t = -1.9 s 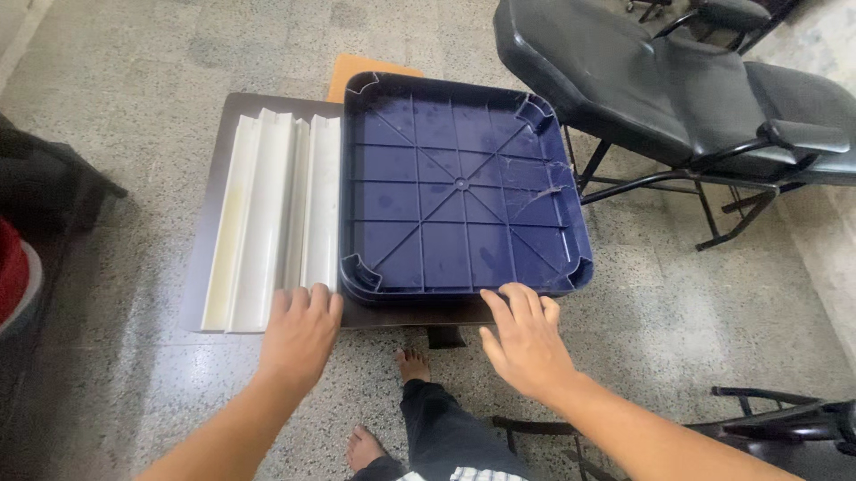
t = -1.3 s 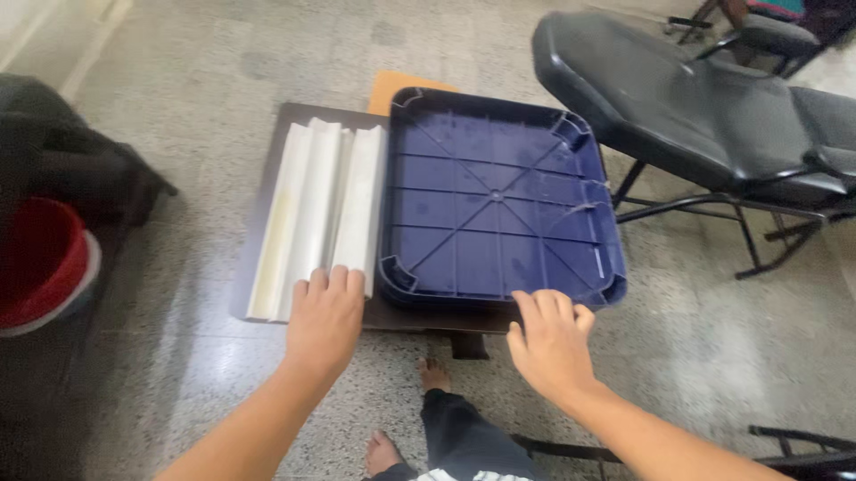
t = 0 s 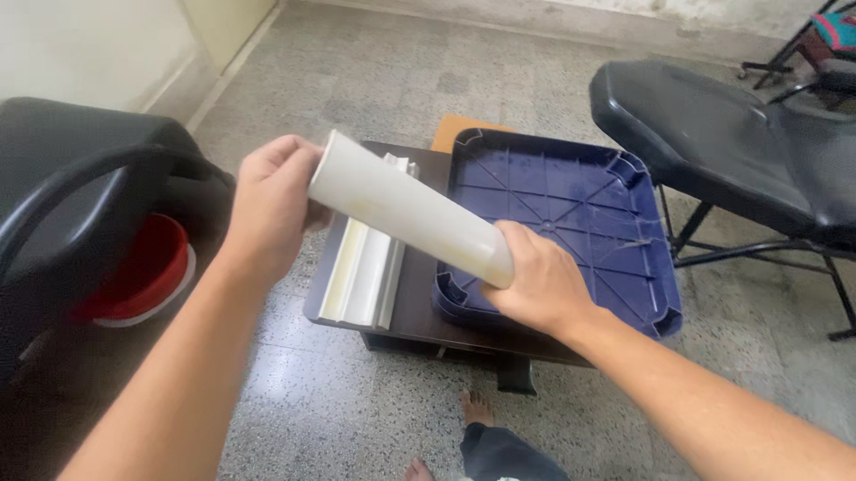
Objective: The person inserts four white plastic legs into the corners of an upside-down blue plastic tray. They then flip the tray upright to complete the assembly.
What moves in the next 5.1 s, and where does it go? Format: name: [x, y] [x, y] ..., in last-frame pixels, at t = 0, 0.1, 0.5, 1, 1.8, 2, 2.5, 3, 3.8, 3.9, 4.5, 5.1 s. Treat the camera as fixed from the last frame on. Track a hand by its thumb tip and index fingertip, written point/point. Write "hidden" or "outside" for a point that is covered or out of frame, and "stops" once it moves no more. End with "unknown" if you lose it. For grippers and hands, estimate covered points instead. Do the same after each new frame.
white plastic leg: [417, 214] [453, 211] [606, 251] [622, 262] [619, 275] [639, 275] [736, 277] [796, 268] [770, 278] [727, 273] [720, 264] [690, 263]
left hand: [318, 151]/[333, 163] [338, 160]/[373, 184] [503, 319]/[496, 351] [488, 317]/[502, 336] [478, 299]/[477, 316] [477, 309]/[471, 301] [493, 324]/[481, 318] [479, 326]/[479, 322] [473, 323]/[477, 318] [474, 322]/[477, 320] [469, 325]/[471, 323] [466, 323]/[469, 325]
right hand: [486, 283]/[492, 230] [509, 292]/[525, 247] [621, 297]/[645, 271] [642, 305]/[663, 283] [626, 328]/[658, 302] [623, 330]/[661, 311] [682, 316]/[697, 305] [725, 298]/[757, 279] [665, 307]/[714, 297] [650, 314]/[712, 286] [652, 310]/[702, 289] [638, 313]/[687, 297]

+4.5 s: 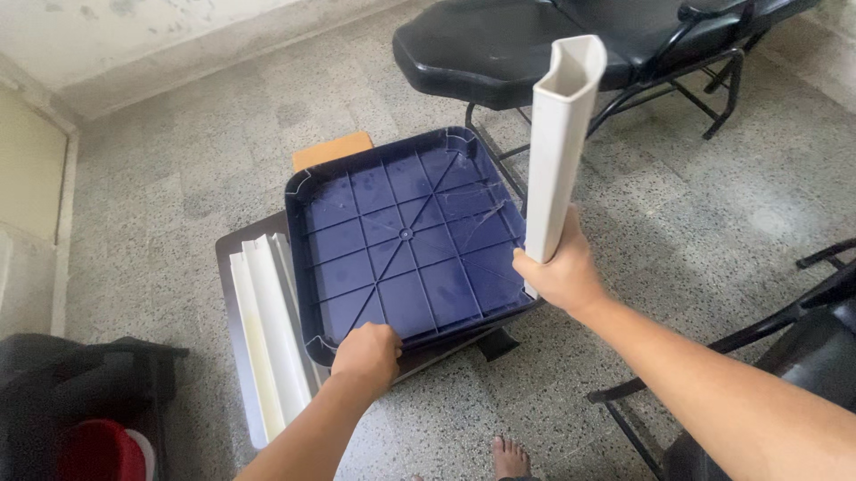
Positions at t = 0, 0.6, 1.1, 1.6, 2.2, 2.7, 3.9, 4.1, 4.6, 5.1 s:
white plastic leg: [554, 174] [529, 190] [585, 160] [566, 177] [604, 170] [560, 193] [589, 185] [598, 183] [582, 177] [579, 188]
right hand: [521, 251]/[547, 209] [508, 265]/[537, 227] [525, 245]/[551, 208] [522, 258]/[551, 216] [545, 239]/[566, 204] [529, 255]/[547, 215] [532, 246]/[545, 227] [535, 247]/[547, 226] [527, 223]/[560, 187] [536, 221]/[554, 199]

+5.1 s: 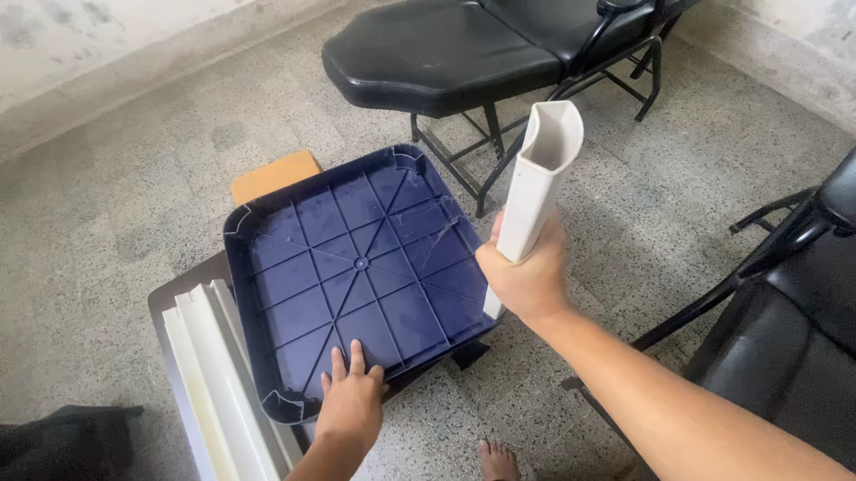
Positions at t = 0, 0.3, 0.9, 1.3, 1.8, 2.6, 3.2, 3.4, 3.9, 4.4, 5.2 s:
white plastic leg: [528, 207] [529, 206] [528, 204] [526, 200] [533, 220] [533, 238] [537, 193] stops
left hand: [375, 396]/[373, 379] [378, 393]/[372, 381] [379, 389]/[372, 377] [380, 392]/[372, 376] [379, 398]/[373, 378] [385, 385]/[378, 374] [403, 380]/[375, 374] [403, 387]/[374, 371] [378, 390]/[357, 395] [391, 387]/[369, 397] [283, 480]/outside
right hand: [491, 245]/[506, 222] [487, 244]/[503, 218] [498, 198]/[517, 170] [497, 196]/[518, 164] [497, 132]/outside [444, 189]/[468, 141] [567, 198]/[537, 208] [528, 289]/[529, 277] [498, 299]/[515, 284] [493, 287]/[509, 269] [420, 378]/[413, 363]

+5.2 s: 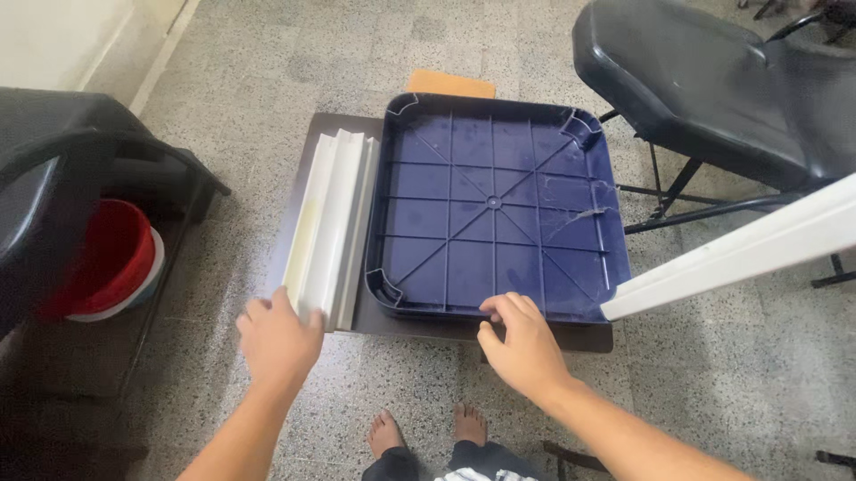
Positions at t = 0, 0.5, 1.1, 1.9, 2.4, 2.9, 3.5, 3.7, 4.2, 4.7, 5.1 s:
white plastic leg: [333, 224] [326, 226] [290, 212] [370, 250] [305, 234] [249, 225] [289, 202] [323, 194] [367, 183] [300, 170] [329, 168]
left hand: [316, 313]/[280, 293] [310, 308]/[303, 318] [239, 286]/[260, 300] [84, 251]/[244, 233] [341, 213]/[310, 195] [302, 220]/[287, 200] [350, 214]/[331, 200] [378, 219]/[356, 198] [409, 203]/[373, 153] [349, 188]/[313, 179] [383, 203]/[345, 185]
right hand: [482, 324]/[483, 308] [472, 323]/[476, 307] [416, 295]/[412, 257] [435, 265]/[425, 224] [411, 292]/[402, 233] [424, 314]/[432, 266] [427, 313]/[428, 300] stops

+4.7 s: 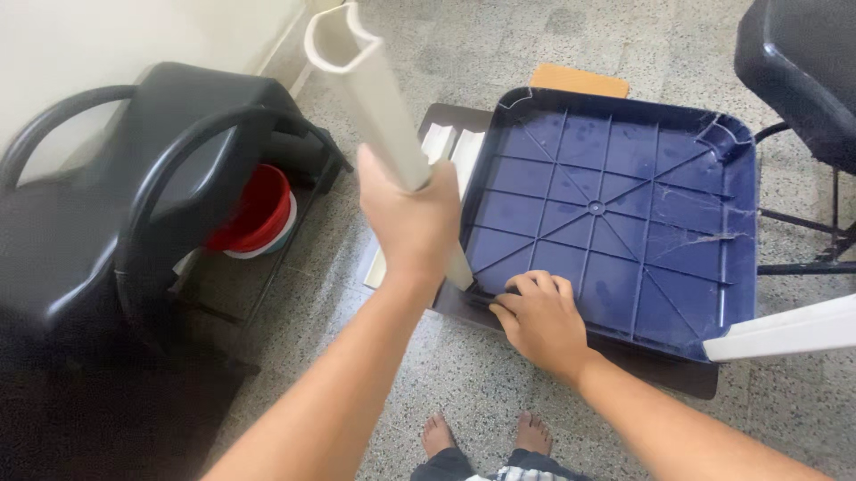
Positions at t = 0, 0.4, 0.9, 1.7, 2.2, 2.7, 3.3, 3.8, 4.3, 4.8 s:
white plastic leg: [397, 150] [423, 151] [417, 173] [380, 184] [377, 179] [405, 175] [437, 182] [452, 209] [454, 225] [463, 233]
left hand: [439, 171]/[408, 159] [467, 189]/[435, 168] [459, 193]/[424, 150] [425, 199]/[408, 183] [431, 190]/[405, 170] [454, 200]/[405, 144] [480, 205]/[441, 171] [485, 111]/[446, 55] [438, 103]/[423, 126] [436, 119]/[423, 146]
right hand: [496, 311]/[500, 302] [496, 309]/[501, 302] [496, 310]/[499, 303] [512, 320]/[517, 282] stops

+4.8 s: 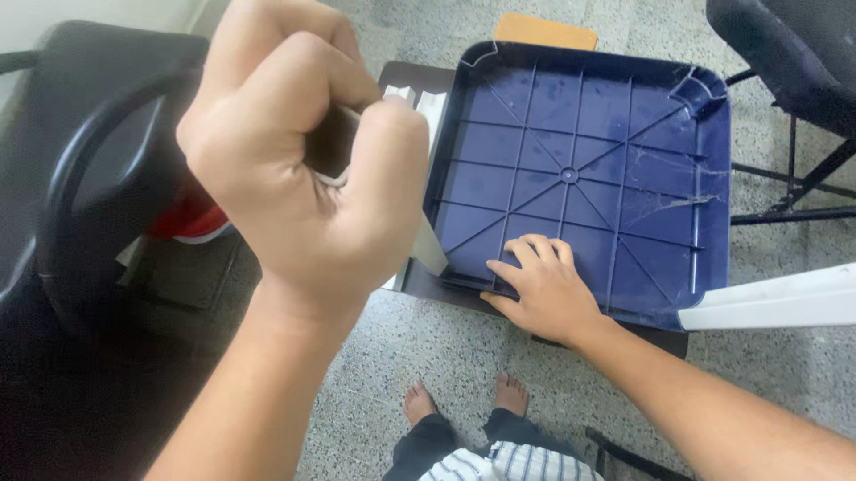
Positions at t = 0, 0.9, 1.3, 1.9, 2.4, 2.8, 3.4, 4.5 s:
white plastic leg: [425, 240] [397, 173] [430, 145] [434, 234] [430, 217] [426, 207] [423, 217] [436, 193]
left hand: [379, 95]/[364, 131] [422, 119]/[412, 135] [466, 111]/[441, 132] outside [604, 16]/outside outside outside [417, 26]/[418, 84]

